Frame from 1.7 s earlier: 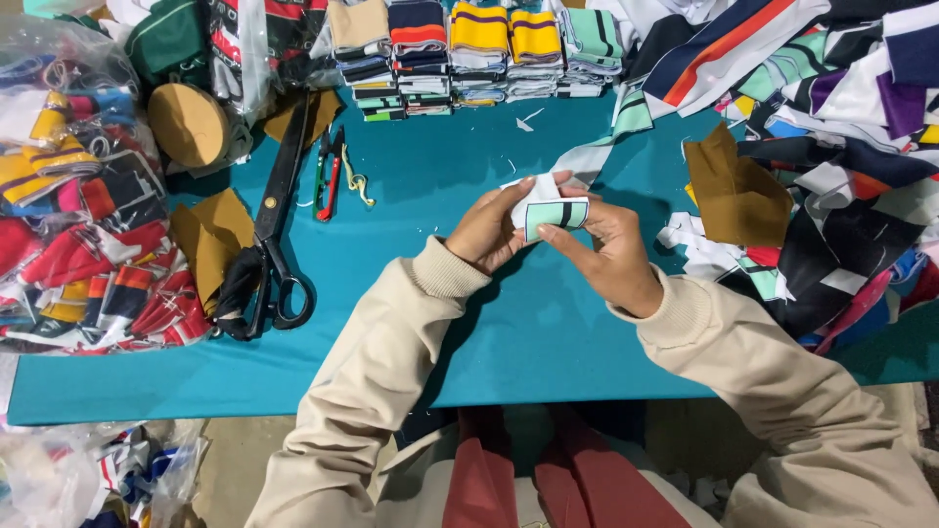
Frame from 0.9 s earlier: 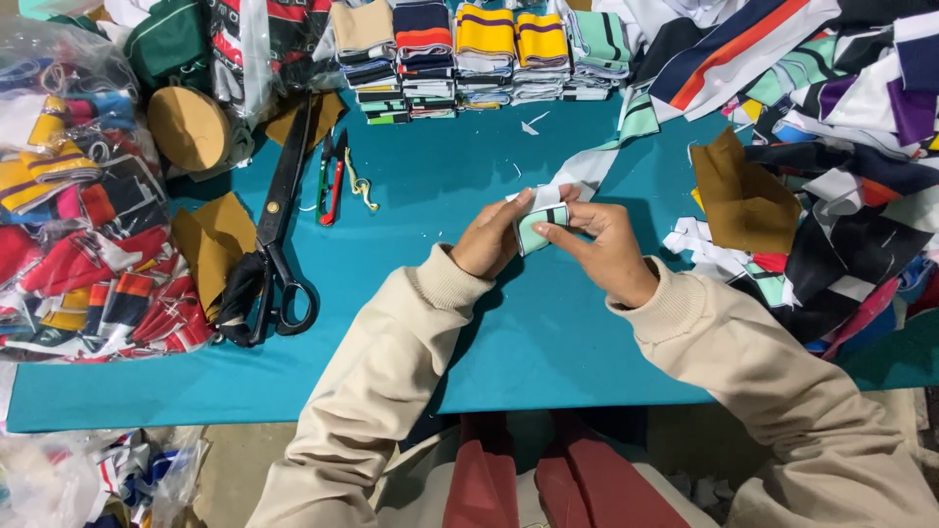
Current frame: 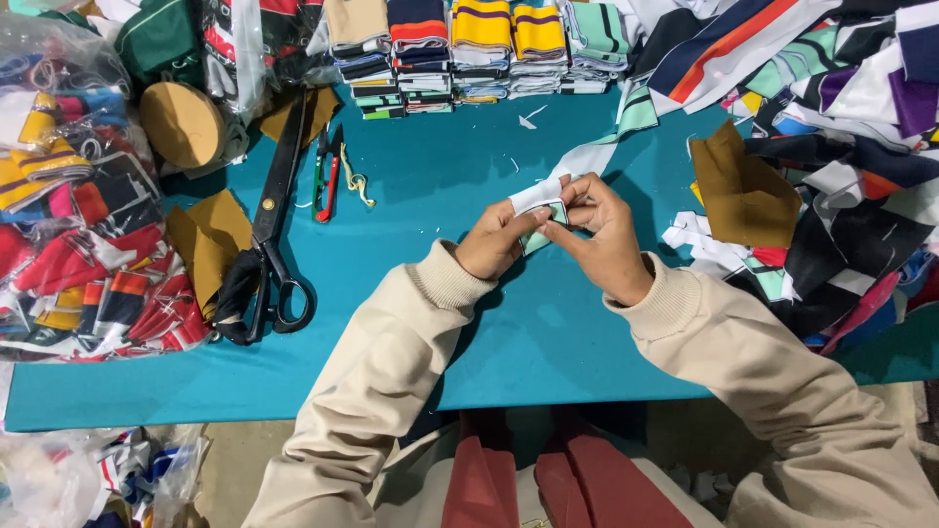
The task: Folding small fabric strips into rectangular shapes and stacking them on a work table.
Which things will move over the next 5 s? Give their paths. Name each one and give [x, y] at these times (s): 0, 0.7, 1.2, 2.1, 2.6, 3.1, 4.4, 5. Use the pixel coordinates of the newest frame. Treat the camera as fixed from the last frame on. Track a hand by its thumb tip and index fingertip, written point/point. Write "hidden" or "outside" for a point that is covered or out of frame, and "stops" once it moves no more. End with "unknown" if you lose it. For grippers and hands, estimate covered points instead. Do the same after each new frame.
mint green fabric strip with black stripes: [541, 214] [522, 211] [528, 227] [538, 213] [547, 212] [524, 188] [528, 210] [534, 206]
left hand: [551, 195]/[566, 188] [530, 187]/[547, 166] [526, 204]/[542, 201] [526, 184]/[548, 170] [549, 204]/[559, 185] [518, 174]/[534, 153] [528, 194]/[543, 187] [526, 180]/[542, 173]
right hand: [537, 221]/[556, 206] [558, 193]/[539, 201] [540, 214]/[522, 232] [551, 205]/[536, 194] [560, 196]/[556, 181] [565, 192]/[580, 128] [548, 213]/[519, 226] [546, 226]/[536, 232]

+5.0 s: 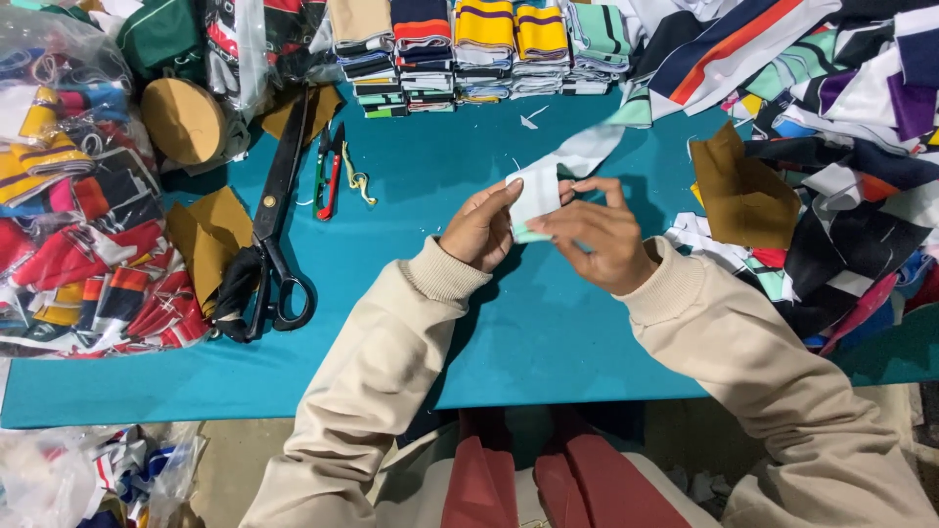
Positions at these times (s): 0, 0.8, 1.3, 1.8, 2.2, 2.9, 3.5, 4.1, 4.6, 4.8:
mint green fabric strip with black stripes: [534, 205] [551, 178] [546, 155] [532, 142] [523, 142] [526, 158] [524, 165] [538, 148] [539, 149] [529, 138]
left hand: [526, 180]/[542, 173] [535, 160]/[551, 145] [537, 145]/[540, 127] [515, 127]/[532, 115] [501, 135]/[516, 121] [510, 136]/[526, 130] [517, 143]/[530, 139] [522, 132]/[536, 127] [536, 147]/[543, 128] [513, 134]/[527, 123]
right hand: [547, 226]/[537, 232] [565, 163]/[554, 150] [552, 135]/[549, 126] [584, 118]/[592, 77] [519, 173]/[534, 89] [561, 140]/[520, 153] [540, 160]/[517, 170] [555, 130]/[536, 123] [552, 133]/[557, 102] [553, 145]/[585, 60]

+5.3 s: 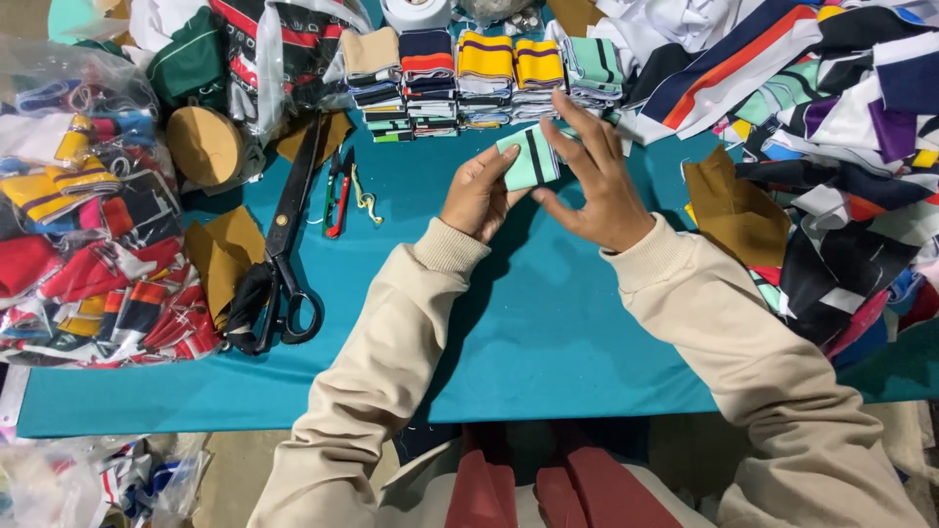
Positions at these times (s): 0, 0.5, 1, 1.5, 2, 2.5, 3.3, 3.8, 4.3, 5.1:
mint green fabric strip with black stripes: [528, 158] [530, 158] [533, 165] [530, 182] [548, 167] [532, 152] [522, 167] [528, 171] [540, 168] [535, 152]
left hand: [516, 150]/[524, 141] [527, 144]/[539, 138] [527, 151]/[537, 149] [545, 139]/[557, 146] [526, 139]/[549, 151] [520, 138]/[552, 123] [528, 156]/[537, 163] [533, 135]/[546, 142] [532, 145]/[549, 145] [517, 142]/[531, 133]
right hand: [532, 184]/[535, 123] [561, 161]/[533, 167] [546, 169]/[528, 171] [534, 195]/[523, 196] [547, 162]/[563, 109] [561, 157]/[593, 93] [551, 171]/[521, 174] [547, 182]/[537, 184] [558, 163]/[552, 163] [547, 184]/[572, 96]

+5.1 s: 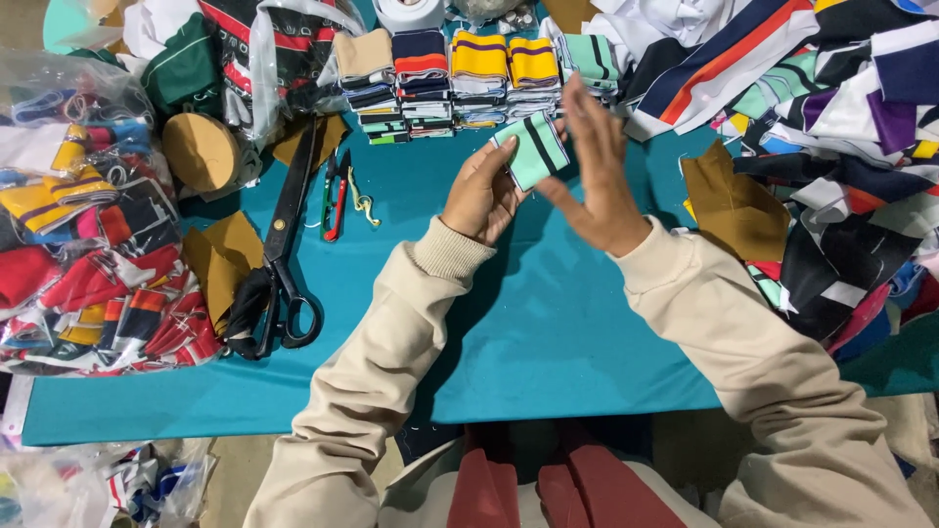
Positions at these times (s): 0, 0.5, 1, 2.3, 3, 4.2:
mint green fabric strip with black stripes: [531, 151] [523, 160] [531, 172] [531, 152] [526, 160] [563, 148]
left hand: [513, 141]/[526, 132] [513, 141]/[522, 146] [524, 150]/[534, 158] [521, 144]/[543, 123] [520, 140]/[531, 144] [498, 141]/[507, 125]
right hand: [543, 184]/[566, 94] [542, 183]/[525, 142] [547, 181]/[525, 190] [579, 140]/[582, 102] [550, 171]/[529, 148] [582, 129]/[580, 111]

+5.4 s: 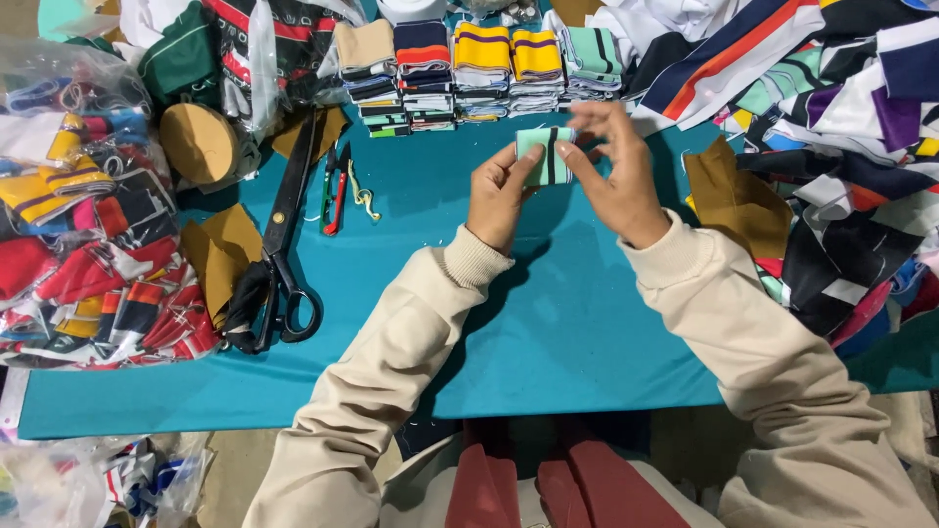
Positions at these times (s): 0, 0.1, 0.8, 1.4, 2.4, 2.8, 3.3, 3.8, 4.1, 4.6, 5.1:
mint green fabric strip with black stripes: [546, 155] [549, 158] [366, 38] [364, 44] [393, 67] [375, 58] stops
black and white fabric strip: hidden hidden [817, 162] [817, 162] [817, 162] [817, 162] [762, 158] [773, 72] [737, 234] [530, 200] [539, 199]
left hand: [542, 151]/[545, 137] [541, 152]/[546, 140] [353, 30]/outside [375, 85]/outside [395, 118]/[387, 47] [407, 102]/outside [488, 172]/[481, 122] [548, 185]/[583, 194] [542, 196]/[606, 237] [487, 146]/[490, 158] [512, 162]/[510, 182]
right hand: [559, 142]/[569, 114] [554, 153]/[554, 150] [562, 146]/[559, 144] [560, 151]/[557, 148] [547, 163]/[546, 158] [589, 142]/[589, 118] [749, 171]/[764, 142] [718, 53]/[732, 48] [493, 282]/[503, 283] [589, 245]/[586, 254] [537, 200]/[542, 196]

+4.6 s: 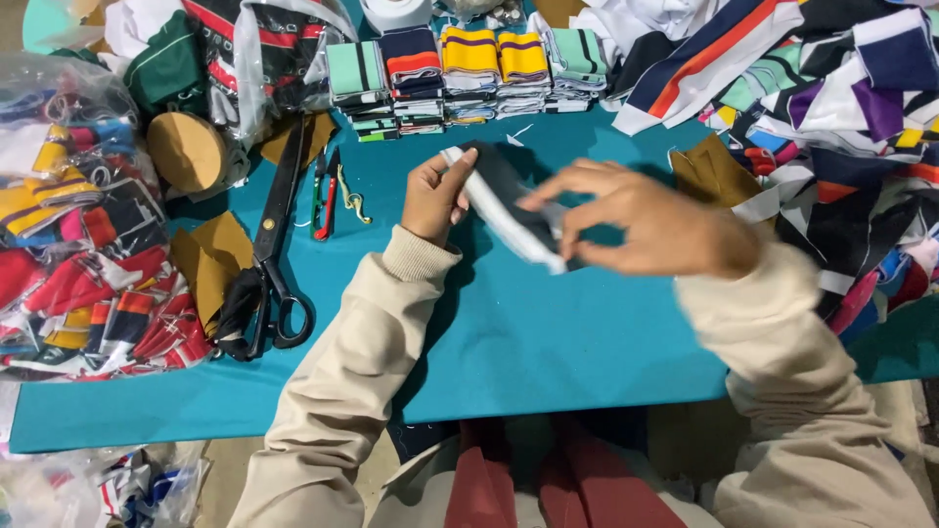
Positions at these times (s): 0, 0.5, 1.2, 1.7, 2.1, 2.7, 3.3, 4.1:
black and white fabric strip: [511, 208] [520, 207] [524, 203] [514, 201] [499, 171] [503, 197] [513, 188] [511, 188]
left hand: [473, 153]/[477, 164] [498, 168]/[496, 188] [522, 201]/[520, 211] [466, 154]/[470, 136] [507, 173]/[575, 226] [501, 166]/[535, 180] [502, 167]/[526, 168] [511, 161]/[521, 184]
right hand: [574, 249]/[572, 258] [523, 206]/[529, 201] [550, 155]/[546, 137] [555, 210]/[552, 211] [531, 188]/[543, 181] [508, 220]/[494, 234] [520, 193]/[523, 199] [522, 186]/[530, 160]

